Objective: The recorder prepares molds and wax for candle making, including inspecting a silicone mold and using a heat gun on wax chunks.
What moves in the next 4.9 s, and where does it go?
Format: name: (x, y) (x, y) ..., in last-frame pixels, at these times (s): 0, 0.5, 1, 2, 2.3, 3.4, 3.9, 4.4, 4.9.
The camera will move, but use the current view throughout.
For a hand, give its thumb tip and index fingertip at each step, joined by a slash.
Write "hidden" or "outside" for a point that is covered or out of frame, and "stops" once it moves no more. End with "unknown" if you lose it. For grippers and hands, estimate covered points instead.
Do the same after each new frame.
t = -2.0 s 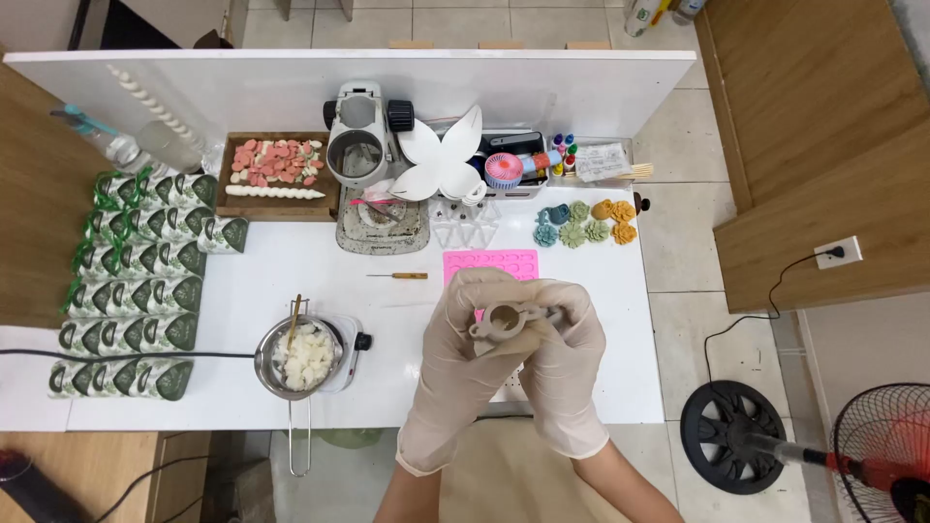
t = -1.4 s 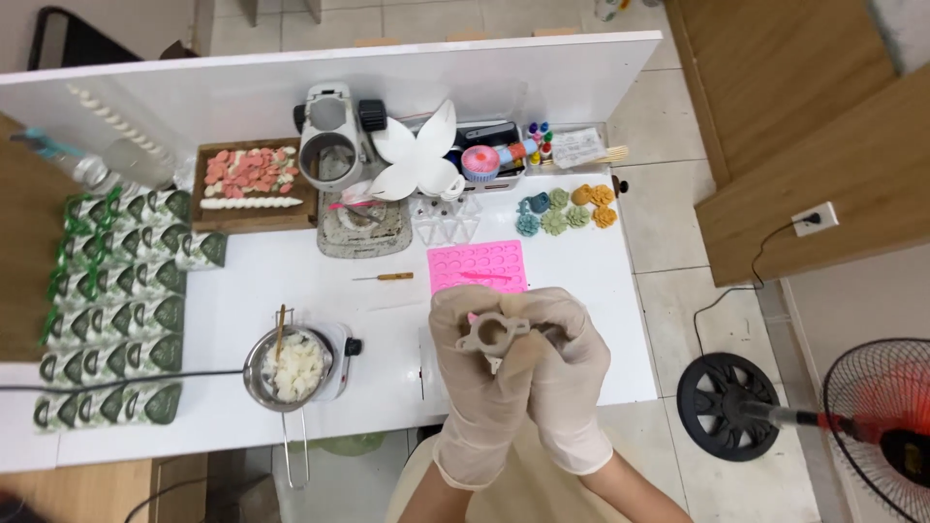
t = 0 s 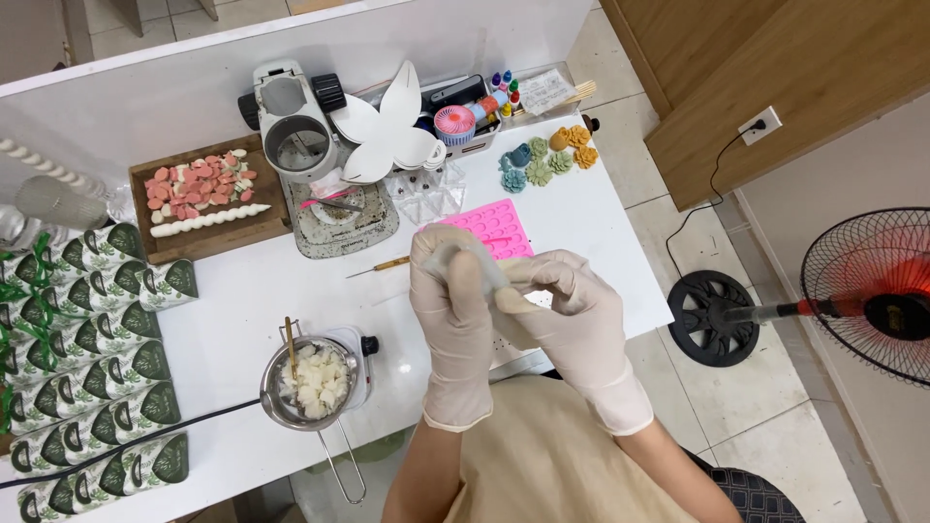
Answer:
long translucent silicone candle mold: (485, 270) (480, 276) (488, 278) (492, 277) (485, 272) (555, 212) (543, 231) (542, 235) (528, 243)
left hand: (473, 259)/(478, 254) (450, 239)/(457, 234) (462, 233)/(469, 232) (428, 210)/(443, 203) (410, 209)/(432, 201) (398, 341)/(393, 334) (403, 355)/(387, 352) (403, 348)/(390, 339) (400, 340)/(388, 337)
right hand: (502, 302)/(510, 281) (500, 307)/(505, 279) (504, 285)/(507, 273) (526, 304)/(530, 285) (531, 307)/(536, 290) (619, 244)/(588, 237) (604, 256)/(578, 251) (601, 261)/(575, 256) (582, 270)/(558, 263)

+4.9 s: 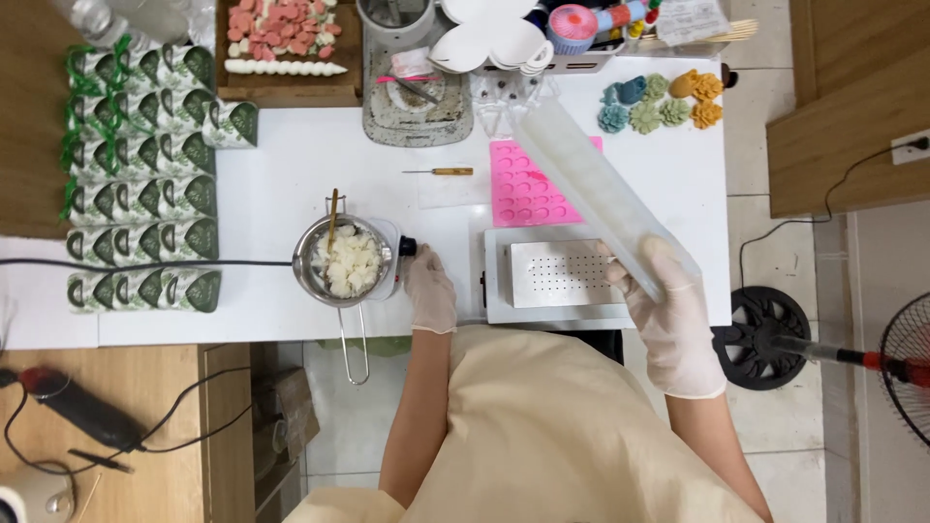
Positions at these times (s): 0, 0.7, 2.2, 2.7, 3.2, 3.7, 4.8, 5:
long translucent silicone candle mold: (599, 192) (531, 229) (481, 190) (566, 324) (614, 318) (580, 318) (471, 416) (480, 436)
small pink plastic scraper: (529, 176) (529, 176) (529, 176) (529, 176) (529, 176) (529, 176) (558, 172) (547, 165)
left hand: (425, 251)/(415, 243) (489, 216)/(528, 157) (495, 167)/(452, 78) (629, 328)/(625, 264) (655, 323)/(671, 259) (646, 326)/(648, 258) (445, 382)/(460, 331) (439, 408)/(451, 346)
right hand: (650, 241)/(623, 223) (580, 287)/(587, 240) (562, 280)/(561, 232) (537, 277)/(537, 231) (529, 266)/(530, 223) (527, 274)/(530, 234) (566, 184)/(551, 165) (553, 162)/(554, 157)

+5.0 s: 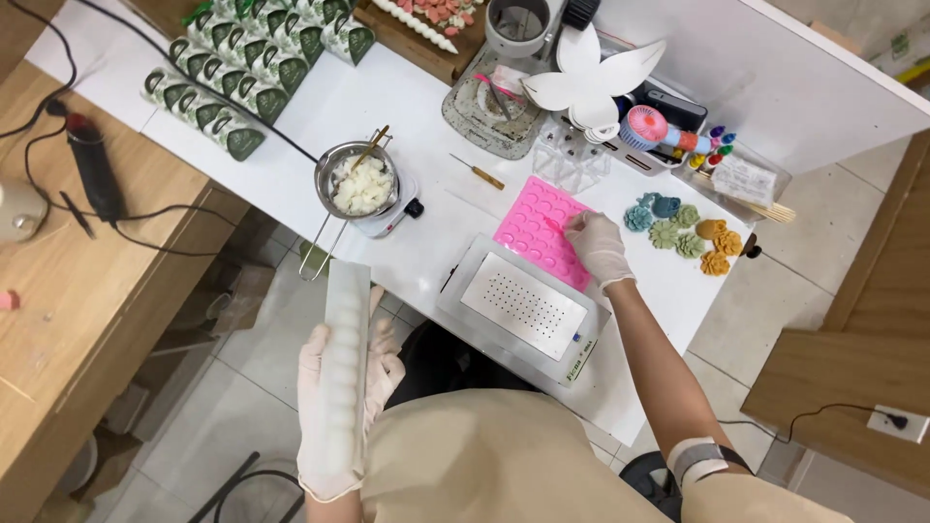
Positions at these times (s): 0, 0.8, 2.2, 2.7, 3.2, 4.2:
long translucent silicone candle mold: (344, 370) (298, 273) (312, 250) (311, 274) (312, 281) (279, 274)
small pink plastic scraper: (561, 227) (583, 241) (321, 207) hidden hidden (353, 223)
left hand: (327, 324)/(373, 293) (268, 243)/(311, 229) (300, 217)/(338, 214) (321, 237)/(337, 221) (336, 255)/(353, 227) (305, 243)/(341, 237)
right hand: (568, 228)/(573, 225) (584, 239)/(588, 228) (362, 237)/(349, 214) (375, 226)/(367, 207) (380, 232)/(371, 214) (383, 244)/(366, 226)

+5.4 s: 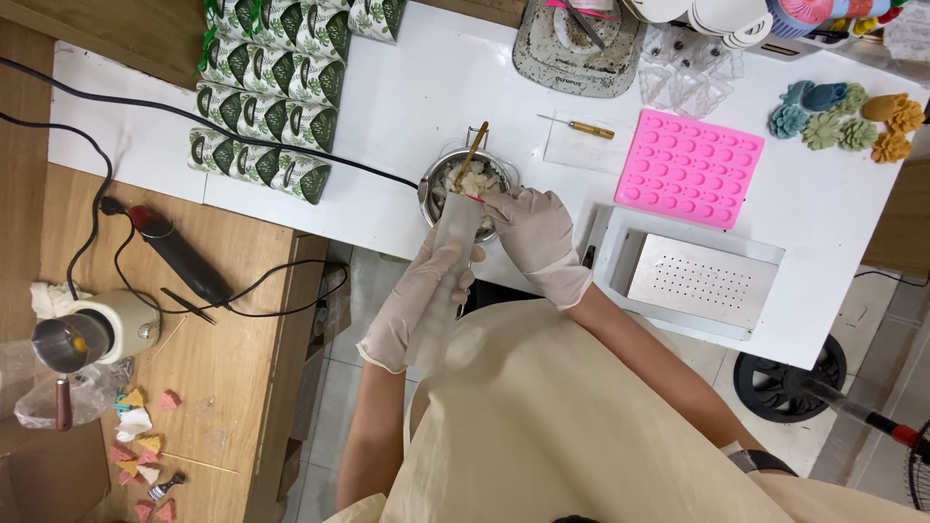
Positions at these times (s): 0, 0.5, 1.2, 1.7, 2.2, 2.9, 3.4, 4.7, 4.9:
long translucent silicone candle mold: (443, 282) (440, 281) (436, 278) (429, 277) (403, 275) (439, 276) stops
small pink plastic scraper: (481, 202) (481, 198) (477, 213) (479, 192) (517, 168) (516, 167) (494, 150) (500, 154) (513, 155)
left hand: (456, 242)/(467, 221) (452, 242)/(464, 221) (444, 236)/(452, 214) (431, 236)/(448, 215) (421, 268)/(426, 258) (459, 267)/(465, 272) (458, 263)/(459, 269) (467, 254)/(471, 253) (463, 256)/(466, 256)
right hand: (491, 209)/(487, 197) (494, 210)/(493, 197) (486, 217)/(487, 209) (485, 198)/(485, 193) (524, 160)/(536, 175) (519, 167)/(539, 167) (497, 151)/(497, 138) (508, 159)/(498, 142) (526, 160)/(513, 141)

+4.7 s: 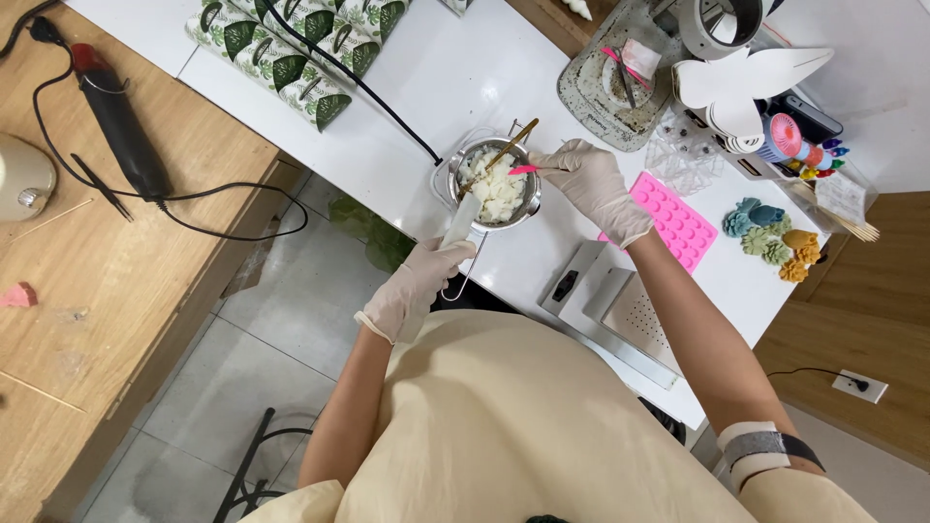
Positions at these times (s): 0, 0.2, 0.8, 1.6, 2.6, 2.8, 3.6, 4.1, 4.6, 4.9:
long translucent silicone candle mold: (442, 259) (440, 259) (443, 261) (443, 264) (467, 245) (501, 254) (489, 257) (482, 254) (472, 257) (474, 256)
small pink plastic scraper: (532, 170) (541, 175) (543, 160) (545, 183) (563, 196) (569, 198) (533, 213) (554, 188) (533, 196) (529, 206)
left hand: (473, 250)/(468, 252) (473, 249)/(467, 253) (474, 250)/(467, 256) (474, 250)/(469, 255) (449, 183)/(491, 199) (493, 197)/(505, 201) (498, 199)/(505, 211) (501, 221)/(487, 195) (501, 227)/(483, 202) (503, 227)/(481, 195)
right hand: (538, 177)/(534, 158) (550, 183)/(547, 163) (550, 166)/(546, 153) (566, 191)/(546, 170) (582, 211)/(565, 191) (580, 214)/(564, 190) (550, 232)/(546, 209) (561, 199)/(558, 180) (542, 201)/(539, 188) (539, 210)/(537, 204)

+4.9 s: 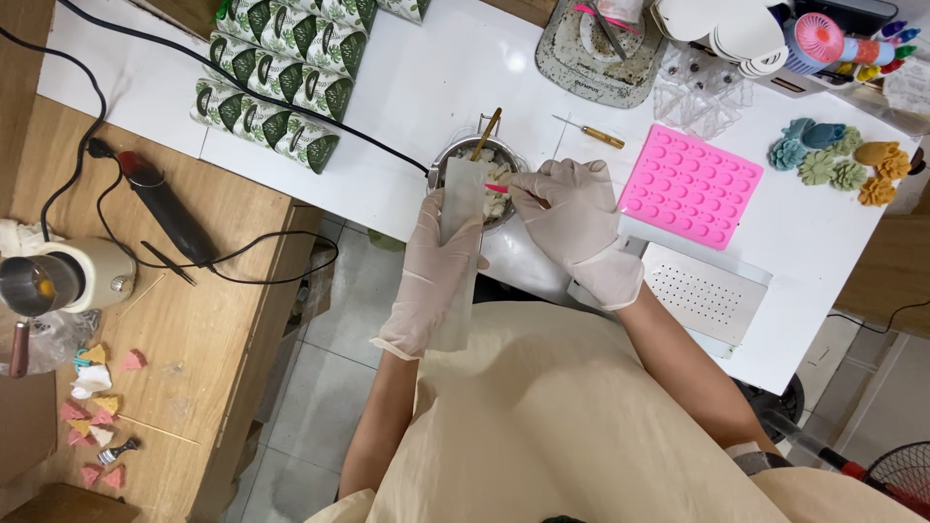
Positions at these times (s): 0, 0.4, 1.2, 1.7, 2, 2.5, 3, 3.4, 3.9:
right hand: (517, 191)/(515, 185) (515, 199)/(511, 188) (504, 209)/(494, 189) (501, 213)/(497, 203) (497, 207)/(495, 197) (501, 181)/(507, 175) (500, 185)/(504, 185) (500, 194)/(506, 197) (491, 191)/(500, 196)

